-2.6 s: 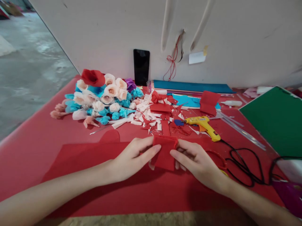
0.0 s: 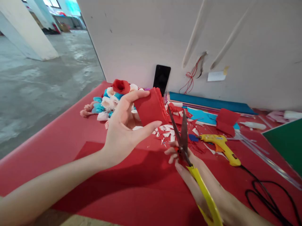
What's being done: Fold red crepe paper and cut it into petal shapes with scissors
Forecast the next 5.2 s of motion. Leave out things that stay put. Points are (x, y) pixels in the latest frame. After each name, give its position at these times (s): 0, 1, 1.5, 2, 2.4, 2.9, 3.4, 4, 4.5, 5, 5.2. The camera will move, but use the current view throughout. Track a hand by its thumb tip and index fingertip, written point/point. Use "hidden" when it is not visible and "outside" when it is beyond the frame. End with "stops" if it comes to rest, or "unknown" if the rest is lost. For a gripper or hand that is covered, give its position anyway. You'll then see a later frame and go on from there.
folded red crepe paper: (151, 108) (160, 123) (164, 128) (175, 151) (173, 149) (158, 124) (158, 125) (158, 126) (158, 126) (159, 123) (160, 124)
yellow-handled scissors: (185, 156) (182, 160) (197, 144) (208, 143) (207, 146) (186, 157) (180, 162) (181, 160) (180, 160) (179, 158) (180, 157)
left hand: (161, 121)/(149, 94) (167, 137)/(162, 110) (171, 143)/(167, 117) (177, 162)/(187, 145) (174, 158)/(184, 144) (167, 136)/(166, 115) (169, 138)/(166, 116) (168, 137)/(166, 117) (168, 137)/(164, 116) (169, 137)/(160, 119) (169, 138)/(161, 119)
right hand: (177, 164)/(171, 155) (174, 159)/(169, 158) (181, 150)/(180, 142) (183, 152)/(184, 138) (180, 154)/(184, 141) (174, 158)/(171, 147) (168, 166)/(168, 159) (170, 164)/(170, 160) (173, 162)/(172, 162) (173, 160)/(173, 164) (175, 158)/(172, 159)

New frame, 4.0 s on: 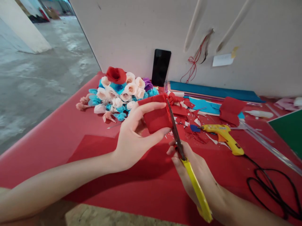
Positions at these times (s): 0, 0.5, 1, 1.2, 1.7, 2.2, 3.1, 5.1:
folded red crepe paper: (157, 116) (156, 115) (158, 112) (159, 114) (159, 114) (151, 103) (162, 118) (166, 123)
left hand: (168, 128)/(165, 105) (167, 127)/(163, 104) (168, 127)/(158, 108) (169, 129)/(159, 108) (169, 129)/(160, 107) (164, 116)/(152, 96) (171, 132)/(163, 113) (171, 137)/(169, 117)
right hand: (170, 156)/(170, 151) (174, 153)/(173, 153) (174, 151)/(174, 155) (176, 150)/(173, 151) (174, 153)/(172, 153) (168, 157)/(167, 153) (170, 153)/(168, 151) unknown

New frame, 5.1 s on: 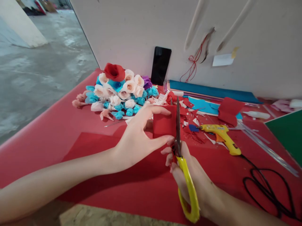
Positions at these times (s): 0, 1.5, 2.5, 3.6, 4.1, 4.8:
folded red crepe paper: (165, 122) (161, 115) (173, 141) (153, 113) (156, 116) (157, 119)
yellow-handled scissors: hidden hidden (206, 122) (181, 148) (179, 149) (180, 151)
left hand: (169, 136)/(169, 115) (168, 129)/(164, 108) (173, 153)/(179, 130) (165, 120)/(166, 136) (167, 125)/(167, 137) (170, 127)/(166, 147)

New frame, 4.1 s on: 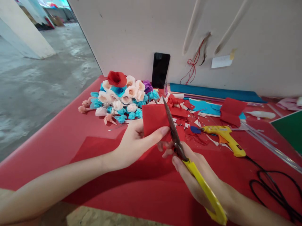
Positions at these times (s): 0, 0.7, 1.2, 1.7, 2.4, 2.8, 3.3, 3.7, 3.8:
folded red crepe paper: (156, 120) (157, 122) (158, 119) (156, 117) (164, 120) (163, 117) (160, 112) (164, 119) (164, 119)
yellow-handled scissors: (180, 151) (182, 154) (185, 153) (184, 153) (189, 150) (190, 147) (188, 146) (188, 141) (188, 141)
left hand: (167, 128)/(167, 139) (169, 130)/(166, 149) (169, 127)/(166, 147) (163, 124)/(161, 144) (169, 130)/(160, 153) (166, 123)/(160, 149) (158, 116)/(151, 139) (162, 124)/(147, 143) (161, 123)/(148, 142)
right hand: (174, 158)/(166, 151) (171, 158)/(168, 157) (174, 158)/(177, 166) (176, 160)/(169, 159) (177, 154)/(175, 158) (178, 150)/(176, 153) (179, 153)/(174, 147) (180, 146)/(177, 147) (180, 145)/(177, 147)

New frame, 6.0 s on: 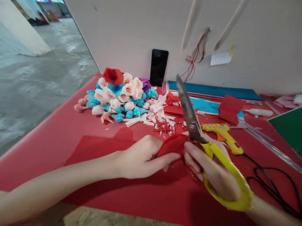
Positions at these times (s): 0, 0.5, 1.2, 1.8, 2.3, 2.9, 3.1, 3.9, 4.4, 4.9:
folded red crepe paper: (172, 146) (151, 119) (153, 124) (157, 125) (159, 124) (159, 120) (158, 118) (154, 118) (158, 126) (159, 122)
yellow-handled scissors: hidden (187, 147) (183, 153) (184, 155) (187, 156) (189, 156) (190, 154) (187, 152) (188, 152) (191, 149)
left hand: (178, 155)/(168, 170) (161, 128)/(160, 147) (165, 134)/(164, 152) (167, 135)/(166, 160) (168, 132)/(163, 155) (165, 128)/(155, 152) (164, 126)/(155, 150) (160, 125)/(150, 147) (164, 134)/(150, 153) (162, 130)/(149, 150)

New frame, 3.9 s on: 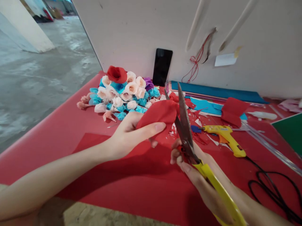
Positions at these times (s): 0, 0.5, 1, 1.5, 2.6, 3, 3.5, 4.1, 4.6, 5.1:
folded red crepe paper: (159, 117) (162, 125) (164, 122) (164, 117) (151, 108) (168, 137) (173, 146) stops
yellow-handled scissors: (190, 153) (191, 153) (194, 150) (196, 149) (211, 142) (198, 130) (201, 138) (204, 127) (208, 129) (204, 128)
left hand: (164, 124)/(154, 147) (168, 134)/(154, 152) (166, 130)/(152, 150) (163, 123)/(149, 145) (152, 115)/(132, 127) (164, 146)/(149, 150) (167, 120)/(171, 177) (177, 146)/(168, 151) (181, 154)/(176, 167) (181, 154)/(175, 173)
right hand: (182, 161)/(174, 151) (183, 159)/(175, 149) (183, 154)/(179, 156) (186, 154)/(180, 156) (194, 147)/(190, 153) (182, 144)/(184, 147) (186, 152)/(190, 155) (191, 136)/(186, 138) (195, 138)/(191, 144) (189, 138)/(187, 139)

